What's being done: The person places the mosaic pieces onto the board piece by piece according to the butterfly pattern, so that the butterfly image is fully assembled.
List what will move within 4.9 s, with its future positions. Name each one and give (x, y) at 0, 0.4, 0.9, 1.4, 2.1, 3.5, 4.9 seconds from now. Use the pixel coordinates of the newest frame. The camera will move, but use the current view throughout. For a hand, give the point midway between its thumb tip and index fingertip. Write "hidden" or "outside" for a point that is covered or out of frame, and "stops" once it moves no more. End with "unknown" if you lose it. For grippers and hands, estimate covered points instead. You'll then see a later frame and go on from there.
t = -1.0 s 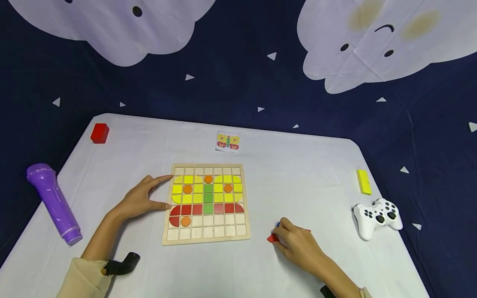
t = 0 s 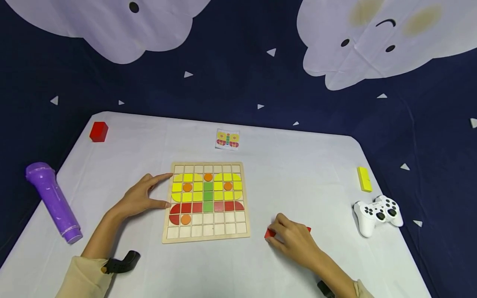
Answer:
red quarter-circle mosaic piece: (268, 234) (267, 234) (246, 228) (207, 222) (195, 220) stops
right hand: (269, 237) (269, 236) (247, 230) (207, 225) (197, 219) (199, 218) (279, 221)

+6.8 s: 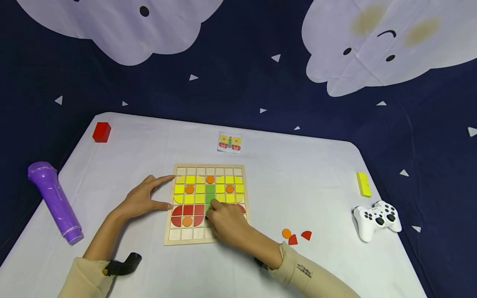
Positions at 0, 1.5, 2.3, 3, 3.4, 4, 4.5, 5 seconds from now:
red quarter-circle mosaic piece: (293, 240) (294, 239) (279, 226) (224, 220) stops
right hand: (211, 217) (295, 245) (282, 231) (233, 223) (227, 221) (225, 221) (230, 222) (276, 234)

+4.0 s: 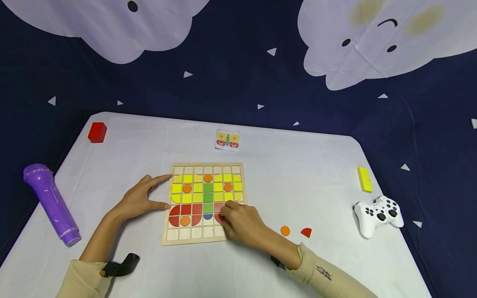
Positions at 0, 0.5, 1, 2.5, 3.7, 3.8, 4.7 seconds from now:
orange round mosaic piece: (285, 231) (285, 231) hidden (257, 224) (230, 218) stops
right hand: (223, 220) (228, 221) (275, 232) (259, 226) (240, 221) (251, 222) (312, 235)

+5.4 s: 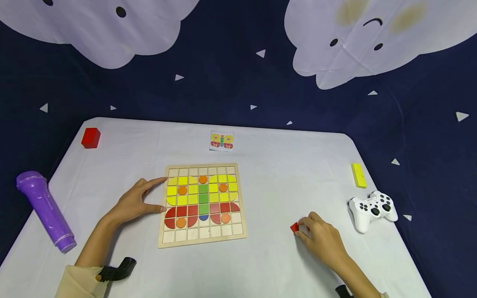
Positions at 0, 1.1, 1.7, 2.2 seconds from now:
red quarter-circle mosaic piece: (294, 228) (266, 224) (236, 216) (235, 218)
right hand: (297, 232) (268, 228) (236, 219) (234, 221)

